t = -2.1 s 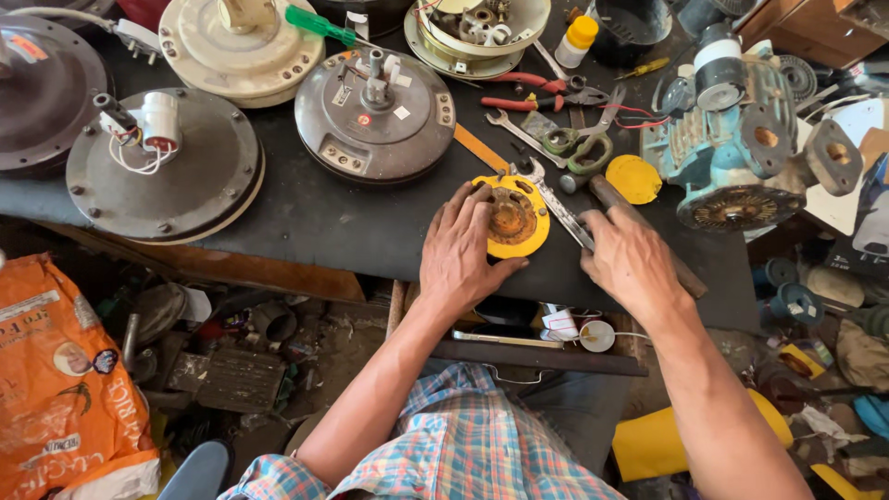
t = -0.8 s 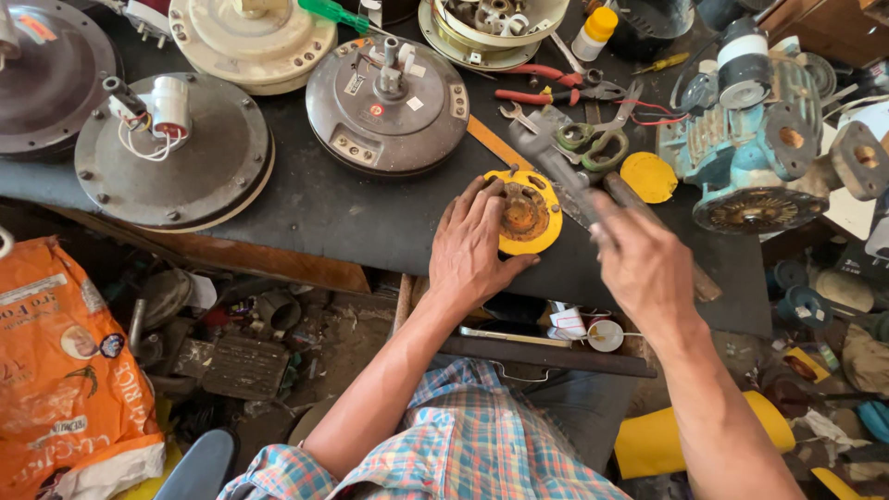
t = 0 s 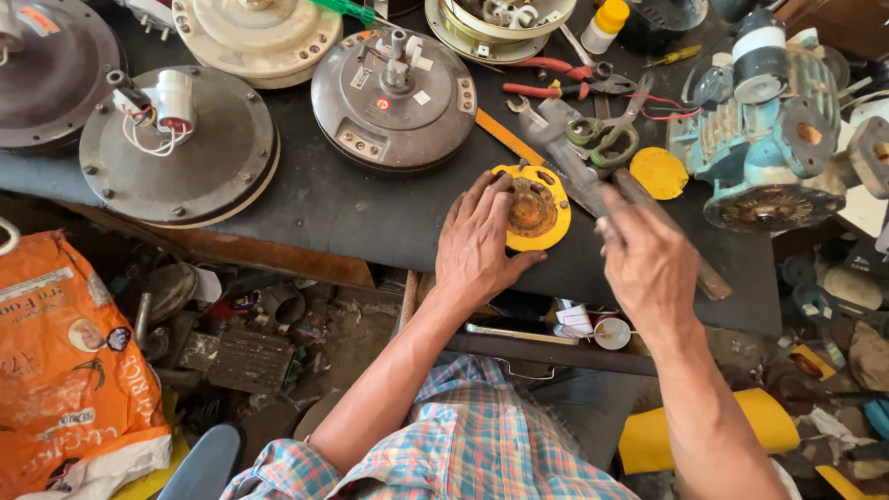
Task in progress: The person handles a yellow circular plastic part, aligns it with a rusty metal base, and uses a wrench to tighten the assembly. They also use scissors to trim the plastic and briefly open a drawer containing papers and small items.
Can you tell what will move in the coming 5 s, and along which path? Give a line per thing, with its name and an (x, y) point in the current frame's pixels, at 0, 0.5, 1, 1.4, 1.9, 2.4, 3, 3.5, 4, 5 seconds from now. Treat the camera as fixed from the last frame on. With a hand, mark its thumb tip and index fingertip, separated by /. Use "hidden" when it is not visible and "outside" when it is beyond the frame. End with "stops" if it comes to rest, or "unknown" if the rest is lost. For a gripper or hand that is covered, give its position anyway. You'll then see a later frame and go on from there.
large silver open-ended wrench: (585, 182) (583, 193) (583, 199) (597, 181) (600, 181) (587, 198) (598, 187) (592, 197) (597, 205) (605, 185)
left hand: (540, 256)/(513, 198) (540, 259)/(514, 194) (540, 254)/(513, 195) (540, 255)/(514, 194) (540, 255)/(514, 186) (538, 255)/(513, 190) (539, 252)/(512, 185) (538, 252)/(513, 189) (546, 254)/(508, 166) (545, 256)/(505, 159)
right hand: (602, 224)/(595, 195) (604, 222)/(599, 191) (605, 223)/(599, 191) (611, 218)/(608, 184) (615, 216)/(612, 185) (604, 223)/(599, 191) (611, 216)/(608, 185) (608, 220)/(607, 190) (616, 230)/(614, 200) (617, 217)/(616, 184)

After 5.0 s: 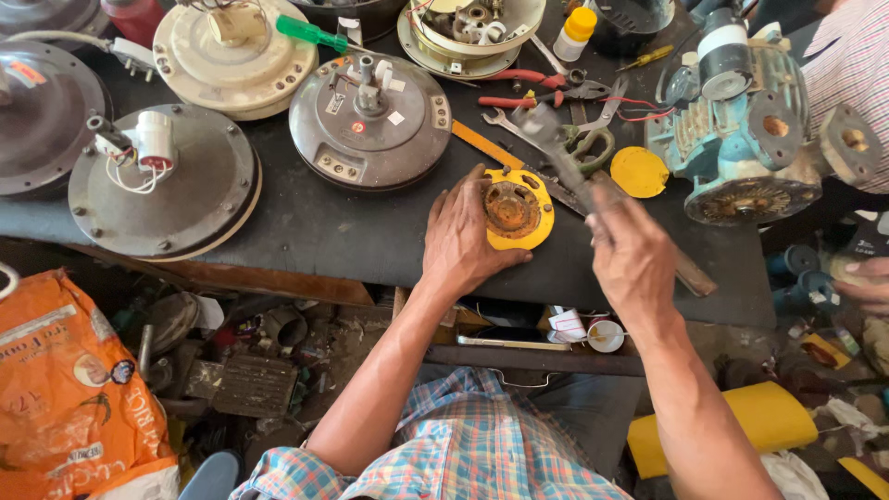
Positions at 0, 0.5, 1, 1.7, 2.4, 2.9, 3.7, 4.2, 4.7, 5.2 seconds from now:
large silver open-ended wrench: (576, 186) (577, 191) (587, 215) (614, 274) (616, 261) (606, 235) stops
left hand: (525, 259)/(479, 167) (526, 256)/(477, 165) (528, 258)/(477, 160) (498, 247)/(475, 143) (498, 261)/(477, 143) (512, 261)/(467, 150) (497, 260)/(461, 148) stops
right hand: (590, 217)/(586, 184) (589, 223)/(585, 193) (605, 245)/(601, 217) (616, 322)/(620, 277) (634, 298)/(628, 260) (619, 248)/(604, 223) (515, 193)/(508, 180) (490, 237)/(469, 212) (495, 234)/(484, 229) (504, 231)/(500, 214)

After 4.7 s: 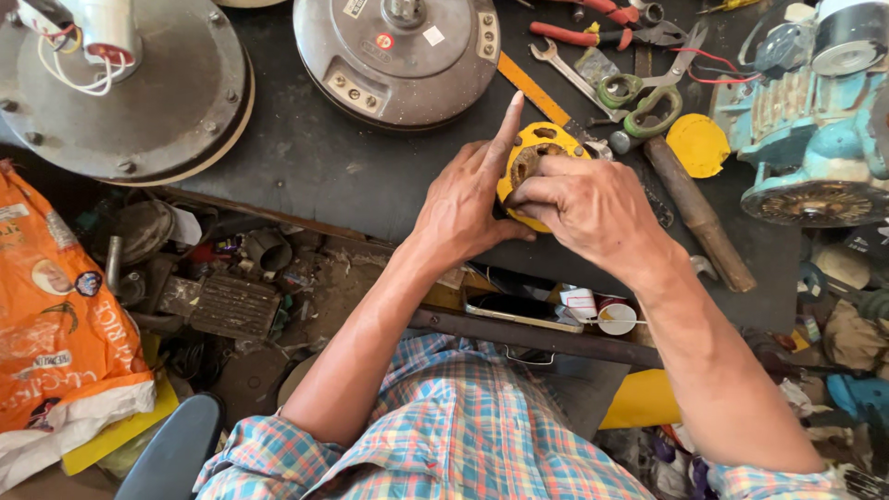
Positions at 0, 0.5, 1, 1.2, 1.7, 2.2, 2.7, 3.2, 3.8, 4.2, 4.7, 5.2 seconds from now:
yellow plastic ring on rusty metal base: (545, 175) (547, 178) (553, 180) (554, 181) (563, 176) (563, 174) (560, 186) (563, 180) (564, 180) (559, 183) stops
large silver open-ended wrench: (649, 215) (649, 215) (649, 215) (649, 215) (649, 215) (649, 215) (649, 215) (653, 213) (643, 242) (631, 278) (609, 281) (602, 278)
left hand: (526, 242)/(510, 99) (530, 242)/(513, 95) (545, 232)/(513, 100) (557, 239)/(561, 119) (560, 237)/(576, 113) (550, 201)/(566, 106) (545, 219)/(569, 119) (557, 231)/(611, 125) (559, 230)/(614, 115) (559, 228)/(605, 117) (561, 221)/(602, 113) (556, 222)/(600, 106)
right hand: (535, 210)/(523, 202) (547, 208)/(546, 187) (593, 245)/(591, 214) (582, 241)/(590, 215) (587, 231)/(591, 207) (594, 209)/(598, 195) (588, 231)/(588, 212) (657, 239)/(666, 211) (661, 306)/(675, 253) (628, 338)/(643, 295) (616, 332)/(632, 285) (615, 325)/(622, 284)

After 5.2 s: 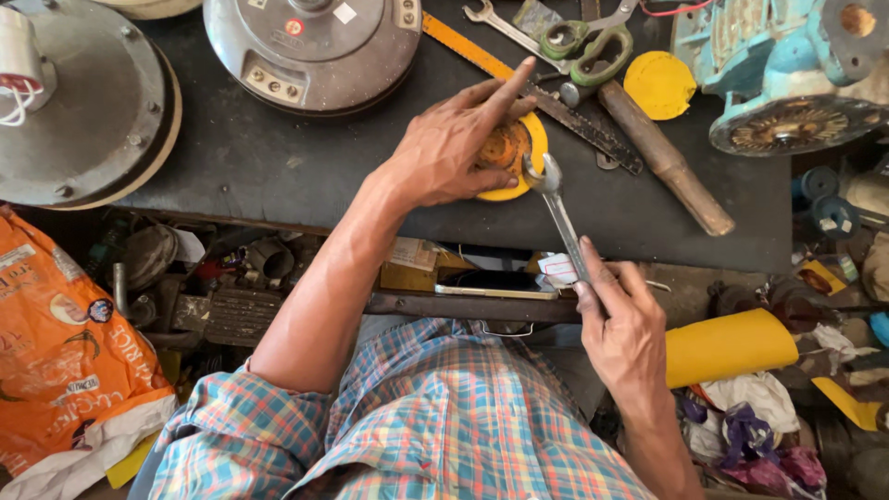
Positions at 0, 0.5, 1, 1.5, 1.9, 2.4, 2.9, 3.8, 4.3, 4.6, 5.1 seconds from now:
large silver open-ended wrench: (569, 240) (568, 240) (571, 239) (571, 238) (591, 237) (590, 238) (589, 238) (573, 241) stops
right hand: (582, 287)/(582, 243) (582, 286)/(583, 240) (585, 285)/(585, 238) (586, 288)/(586, 239) (598, 274)/(601, 232) (598, 276)/(604, 234) (599, 280)/(603, 233) (585, 283)/(587, 236) stops

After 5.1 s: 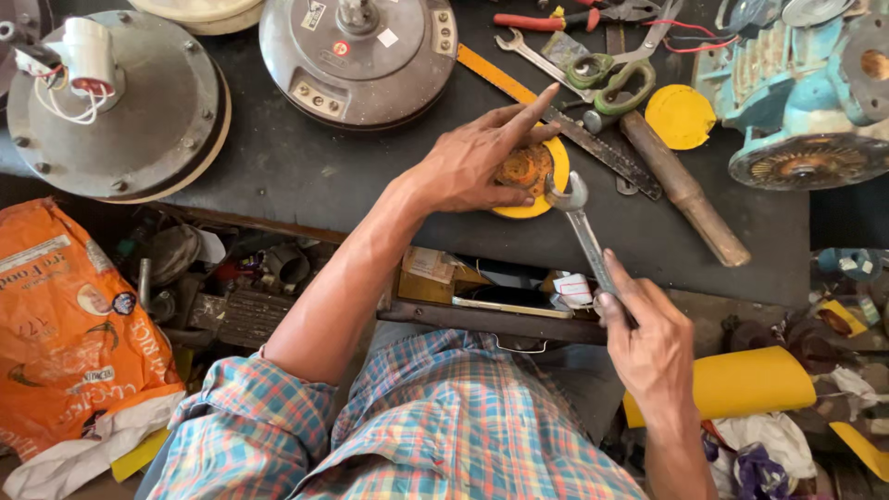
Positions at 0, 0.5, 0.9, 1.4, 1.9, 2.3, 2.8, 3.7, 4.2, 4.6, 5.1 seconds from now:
large silver open-ended wrench: (594, 258) (593, 259) (620, 257) (625, 253) (629, 193) (630, 190) (621, 170) stops
left hand: (526, 204)/(547, 84) (526, 207)/(549, 85) (529, 202)/(550, 83) (528, 205)/(554, 81) (527, 220)/(566, 88) (551, 196)/(583, 91) (568, 121)/(581, 90) (573, 126)/(582, 102) (575, 125)/(597, 118) (575, 112)/(589, 115) (570, 105)/(588, 111)
right hand: (604, 298)/(607, 257) (602, 303)/(602, 257) (622, 294)/(635, 248) (631, 292)/(645, 244) (639, 229)/(652, 186) (657, 224)/(674, 190) (675, 124)/(689, 79) outside outside outside outside

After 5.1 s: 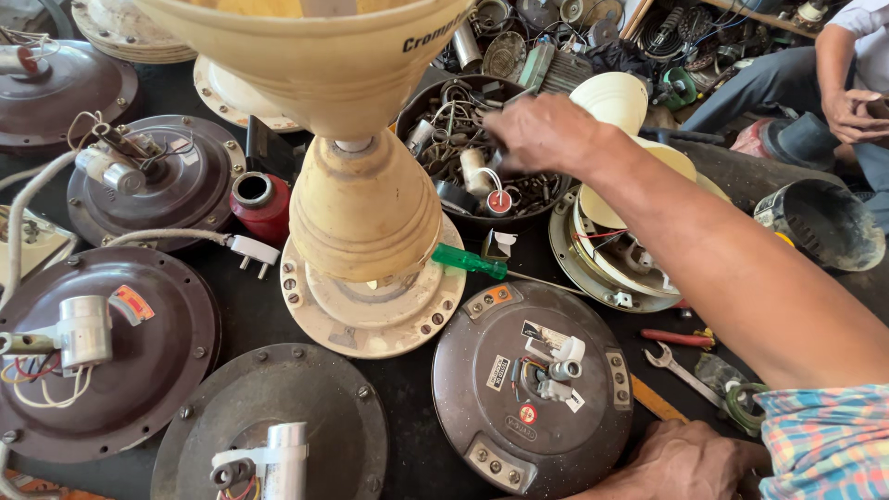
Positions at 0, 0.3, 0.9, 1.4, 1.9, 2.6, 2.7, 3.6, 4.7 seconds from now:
small thin metal rod: hidden hidden hidden hidden hidden (778, 324) (819, 407) outside outside
left hand: (755, 485)/(759, 473) (757, 486)/(754, 469) (755, 491)/(760, 467) (763, 485)/(766, 472) (769, 498)/(764, 470) outside/(768, 471) outside/(773, 466) outside/(775, 471) outside/(780, 463)
right hand: (499, 168)/(505, 132) (527, 134)/(534, 121) (555, 187)/(560, 171) (572, 144)/(565, 138) (544, 159)/(547, 148) (784, 325)/(776, 297) (842, 416)/(841, 390) outside outside

